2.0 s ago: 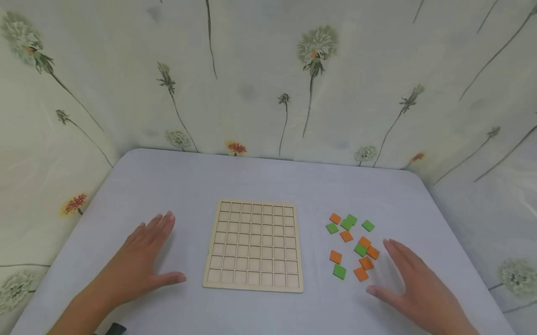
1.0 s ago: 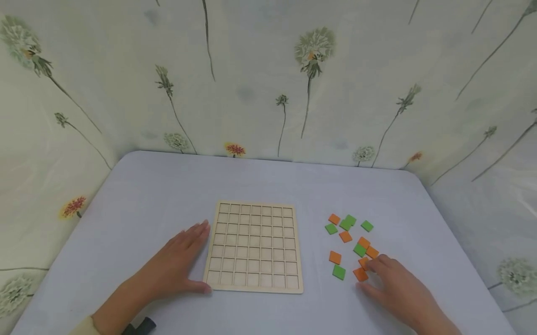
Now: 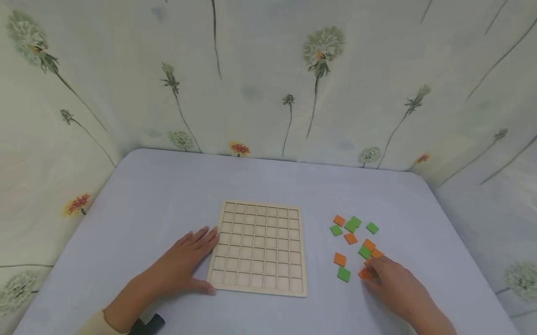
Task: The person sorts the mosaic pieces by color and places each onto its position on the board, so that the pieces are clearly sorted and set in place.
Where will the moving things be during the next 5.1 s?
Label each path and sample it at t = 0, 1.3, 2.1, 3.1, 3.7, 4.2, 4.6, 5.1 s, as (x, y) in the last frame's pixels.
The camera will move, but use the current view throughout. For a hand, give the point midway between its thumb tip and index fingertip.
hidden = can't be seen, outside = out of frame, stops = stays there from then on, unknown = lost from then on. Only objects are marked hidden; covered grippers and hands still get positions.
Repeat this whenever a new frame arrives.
orange square mosaic tile: (365, 274) (361, 268) (340, 247) (312, 230) (296, 223) (282, 220) (275, 219) (269, 221)
right hand: (372, 274) (368, 269) (348, 251) (322, 232) (307, 225) (295, 220) (286, 219) (281, 220)

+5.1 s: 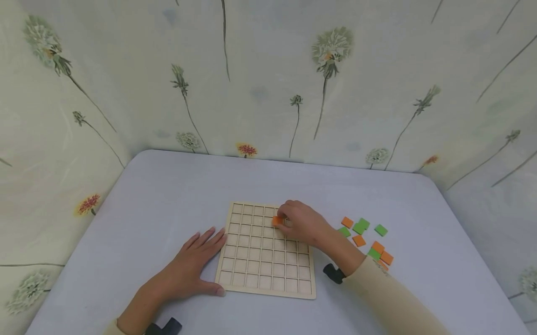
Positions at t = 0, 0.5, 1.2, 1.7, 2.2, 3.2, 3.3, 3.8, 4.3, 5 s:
orange square mosaic tile: (277, 221) (273, 220) (270, 220) (269, 220) (269, 221) (270, 220) (269, 220) (266, 218) (260, 218) (259, 219)
right hand: (288, 221) (285, 219) (282, 219) (282, 219) (281, 219) (282, 218) (282, 218) (279, 216) (273, 216) (271, 218)

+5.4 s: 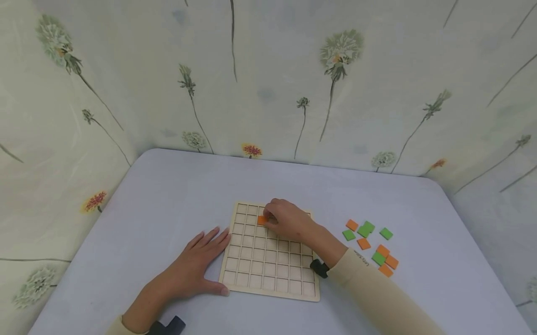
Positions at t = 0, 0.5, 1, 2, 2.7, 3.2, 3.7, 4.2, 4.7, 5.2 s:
right hand: (275, 219) (277, 220) (282, 222) (316, 231) (348, 246) (362, 258) (363, 264) (362, 264) stops

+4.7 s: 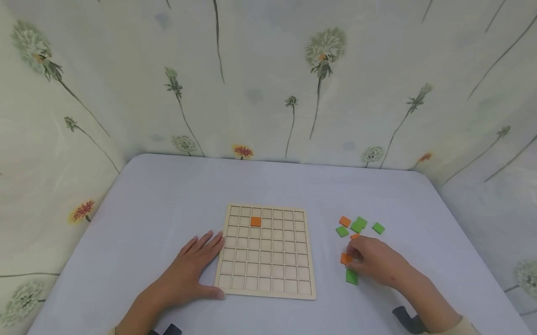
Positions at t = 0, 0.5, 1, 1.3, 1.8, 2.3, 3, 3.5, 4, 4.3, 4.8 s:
orange square mosaic tile: (346, 259) (344, 257) (343, 252) (339, 249) (328, 241) (312, 233) (291, 224) (279, 220) (272, 221) (271, 222) (266, 222)
right hand: (355, 259) (353, 256) (350, 252) (346, 249) (337, 240) (322, 234) (302, 224) (290, 221) (283, 221) (282, 221) (278, 221)

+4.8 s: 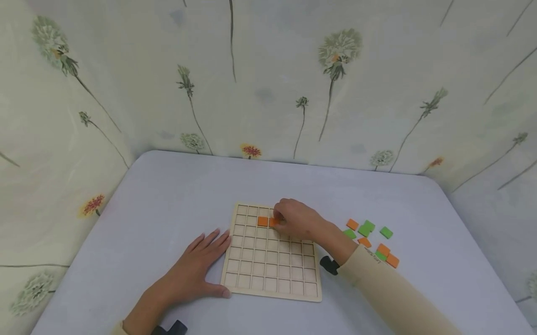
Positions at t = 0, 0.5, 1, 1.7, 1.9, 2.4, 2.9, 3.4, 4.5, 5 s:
right hand: (286, 222) (285, 221) (286, 221) (288, 219) (290, 218) (292, 219) (299, 220) (306, 222) (329, 231) (343, 235)

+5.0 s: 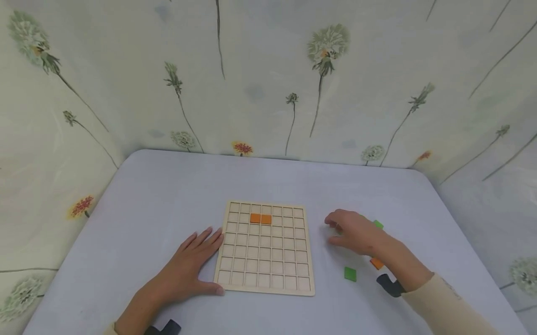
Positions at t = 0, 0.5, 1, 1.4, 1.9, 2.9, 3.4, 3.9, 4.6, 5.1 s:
orange square mosaic tile: (344, 219) (344, 219) (344, 219) (344, 217) (344, 218) (343, 217) (341, 216) (335, 215) (322, 213) (312, 215)
right hand: (335, 230) (348, 221) (352, 219) (351, 219) (352, 219) (353, 218) (350, 217) (343, 215) (330, 214) (322, 215)

